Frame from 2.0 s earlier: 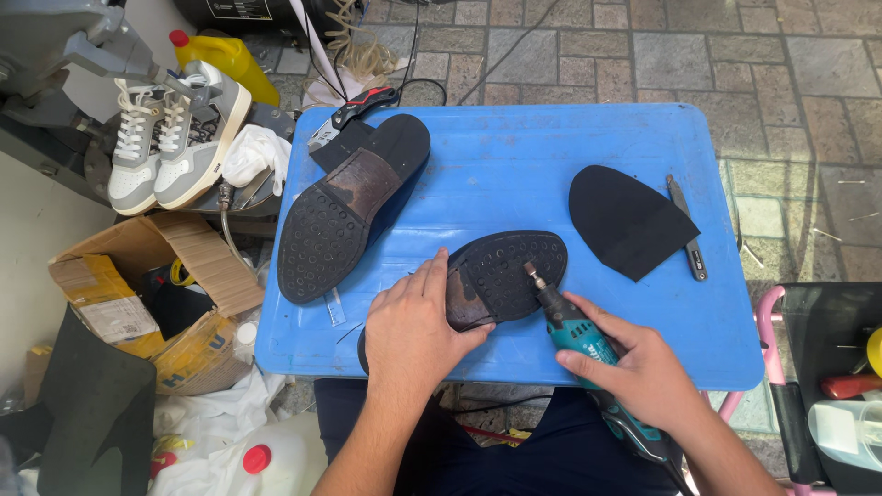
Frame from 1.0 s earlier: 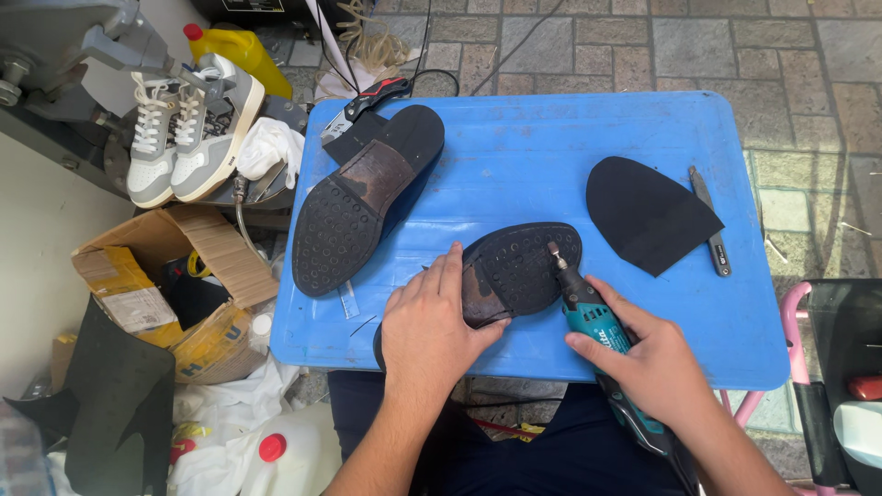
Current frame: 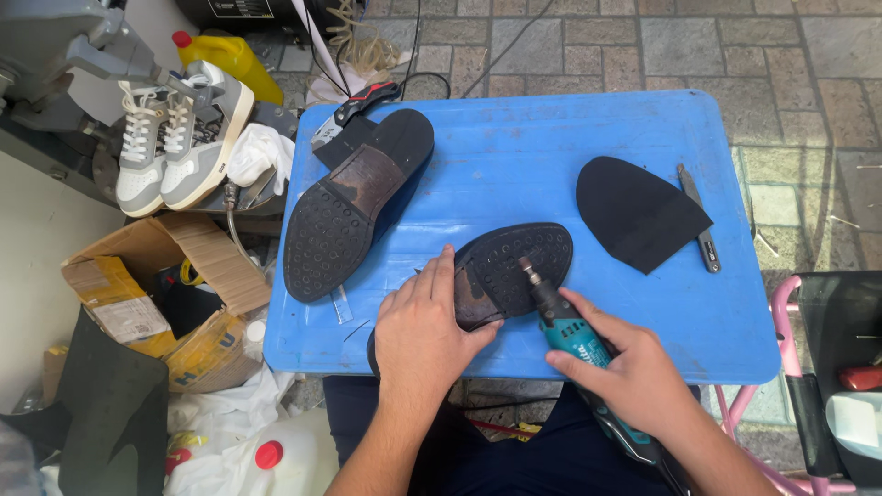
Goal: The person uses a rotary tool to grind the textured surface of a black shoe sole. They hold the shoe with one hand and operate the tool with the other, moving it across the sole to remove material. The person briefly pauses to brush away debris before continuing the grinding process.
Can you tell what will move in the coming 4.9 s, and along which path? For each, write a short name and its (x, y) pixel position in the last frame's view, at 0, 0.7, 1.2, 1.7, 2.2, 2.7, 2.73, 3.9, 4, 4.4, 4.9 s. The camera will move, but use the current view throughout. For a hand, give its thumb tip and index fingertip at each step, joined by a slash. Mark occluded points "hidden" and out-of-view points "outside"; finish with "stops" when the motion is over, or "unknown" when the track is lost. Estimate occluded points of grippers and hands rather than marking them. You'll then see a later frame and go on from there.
teal and black rotary tool: (586, 353) (594, 341) (582, 349) (576, 356) (586, 351) (601, 342) (598, 350) (600, 350) (606, 343) (598, 345) (606, 346)
right hand: (557, 357)/(566, 295) (560, 350)/(577, 285) (545, 356)/(563, 287) (544, 364)/(556, 291) (550, 354)/(567, 285) (569, 353)/(588, 290) (566, 354)/(582, 289) (567, 351)/(575, 288) (574, 347)/(588, 289) (568, 348)/(579, 290) (571, 350)/(587, 288)

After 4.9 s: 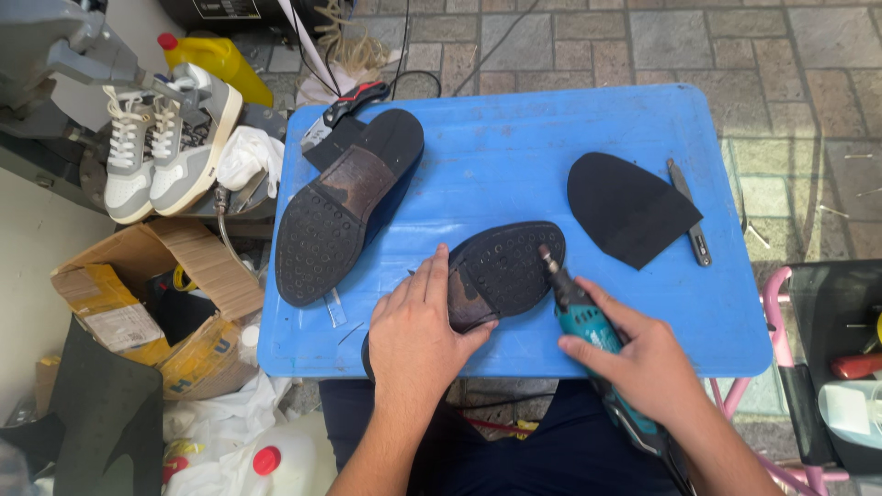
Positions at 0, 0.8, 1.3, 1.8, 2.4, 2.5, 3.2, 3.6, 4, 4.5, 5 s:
teal and black rotary tool: (599, 344) (597, 354) (591, 364) (588, 374) (595, 365) (583, 371) (594, 362) (574, 374) (580, 365) (575, 375) (585, 370)
right hand: (565, 348)/(581, 286) (566, 362)/(587, 304) (558, 371)/(576, 310) (558, 381)/(572, 320) (560, 369)/(574, 307) (551, 377)/(563, 311) (564, 369)/(576, 309) (544, 376)/(552, 310) (545, 371)/(560, 299) (544, 383)/(550, 309) (550, 378)/(558, 308)

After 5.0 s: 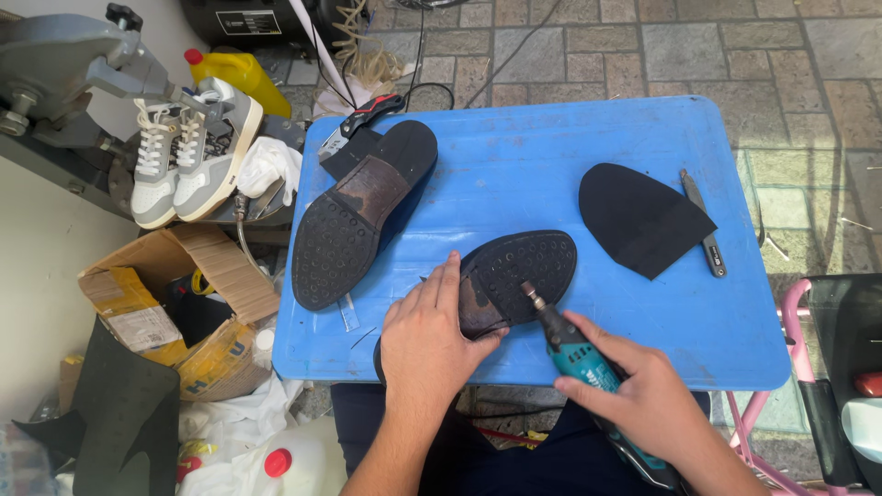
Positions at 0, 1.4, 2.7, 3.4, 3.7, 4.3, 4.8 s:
teal and black rotary tool: (594, 375) (594, 363) (611, 362) (622, 325) (615, 334) (616, 321) (615, 347)
left hand: (502, 336)/(447, 251) (503, 338)/(447, 253) (499, 350)/(466, 252) (484, 348)/(503, 254) stops
right hand: (559, 383)/(566, 313) (561, 365)/(572, 301) (577, 387)/(565, 303) (614, 350)/(562, 283) (611, 357)/(552, 293) (608, 350)/(559, 283) (612, 371)/(562, 303)

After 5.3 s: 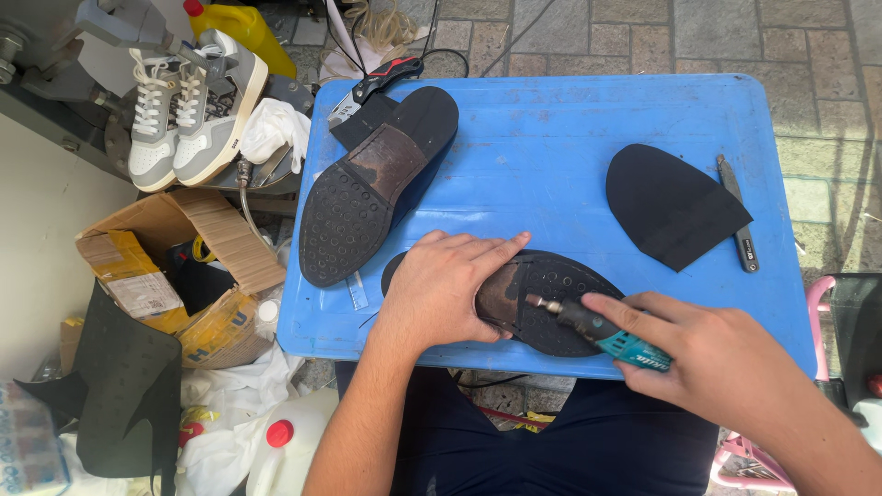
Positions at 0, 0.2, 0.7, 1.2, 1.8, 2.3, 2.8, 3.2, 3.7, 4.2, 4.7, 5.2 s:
black leather dress shoe: (502, 293) (504, 281) (502, 271) (513, 297) (514, 281) (528, 255) (528, 232) stops
teal and black rotary tool: (635, 350) (676, 342) (611, 375) (683, 364) (638, 375) (624, 379) (595, 366) (585, 356) (567, 364) (566, 361) (566, 361) (570, 366)
left hand: (498, 338)/(525, 234) (509, 323)/(504, 216) (519, 315)/(471, 216) (484, 330)/(542, 262) (565, 359)/(458, 250) (540, 363)/(452, 270) (488, 327)/(457, 225) stops
right hand: (622, 374)/(582, 293) (641, 357)/(648, 268) (580, 384)/(592, 311) (690, 360)/(650, 298) (636, 376)/(608, 315) (601, 393)/(596, 318) (566, 377)/(569, 309) (551, 364)/(559, 297) (537, 375)/(541, 302) (537, 374)/(544, 305) (531, 373)/(544, 299) (541, 378)/(548, 307)

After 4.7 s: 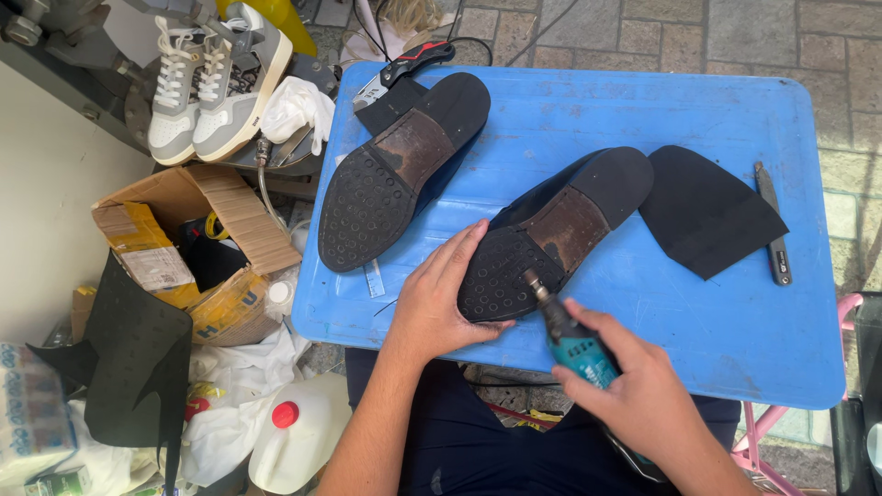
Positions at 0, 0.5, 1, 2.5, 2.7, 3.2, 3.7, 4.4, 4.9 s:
black leather dress shoe: (555, 234) (557, 235) (558, 235) (562, 237) (562, 237) (562, 237) (562, 238) (559, 240) (579, 252)
teal and black rotary tool: (590, 365) (594, 371) (595, 363) (587, 355) (580, 360) (579, 356) (582, 368) (636, 351) (641, 364)
left hand: (510, 327)/(485, 220) (512, 328)/(485, 219) (511, 328)/(486, 221) (514, 331)/(487, 222) (514, 332)/(487, 223) (514, 331)/(489, 223) (514, 334)/(478, 216) (505, 336)/(484, 238) (561, 326)/(513, 263)
right hand: (553, 375)/(569, 301) (563, 381)/(573, 309) (561, 369)/(576, 298) (556, 361)/(572, 292) (546, 369)/(560, 304) (544, 364)/(558, 294) (547, 376)/(558, 306) (613, 353)/(619, 283) (618, 378)/(613, 306)

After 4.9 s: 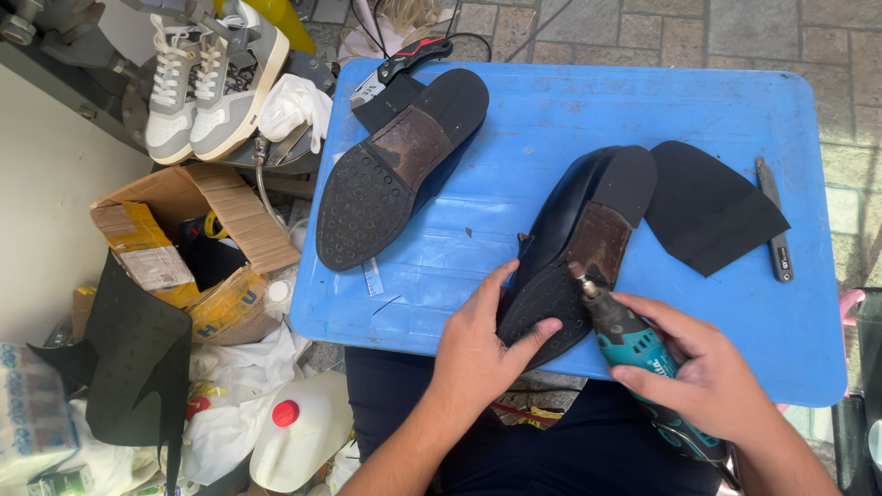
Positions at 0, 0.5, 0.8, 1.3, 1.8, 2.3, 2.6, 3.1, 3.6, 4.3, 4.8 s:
black leather dress shoe: (579, 248) (583, 247) (583, 249) (581, 248) (582, 250) (576, 246) (574, 222) (568, 220) (569, 218) (580, 214) (578, 216)
teal and black rotary tool: (642, 361) (630, 357) (627, 356) (629, 358) (626, 359) (652, 367) (649, 369) (650, 368) (624, 385) (610, 391) (646, 360)
left hand: (561, 324)/(511, 260) (560, 319)/(518, 267) (559, 319)/(517, 268) (558, 319)/(516, 266) (555, 320)/(516, 268) (502, 289)/(506, 254) (506, 258)/(510, 222) (508, 259)/(508, 218) (509, 258)/(510, 217) (525, 253)/(525, 216) (520, 252)/(523, 217)
right hand: (618, 375)/(613, 302) (598, 370)/(599, 297) (594, 368)/(594, 294) (598, 370)/(598, 297) (596, 376)/(590, 299) (627, 378)/(631, 300) (623, 385)/(628, 308) (619, 379)/(629, 302) (590, 394)/(600, 312) (577, 404)/(586, 323) (618, 371)/(630, 296)

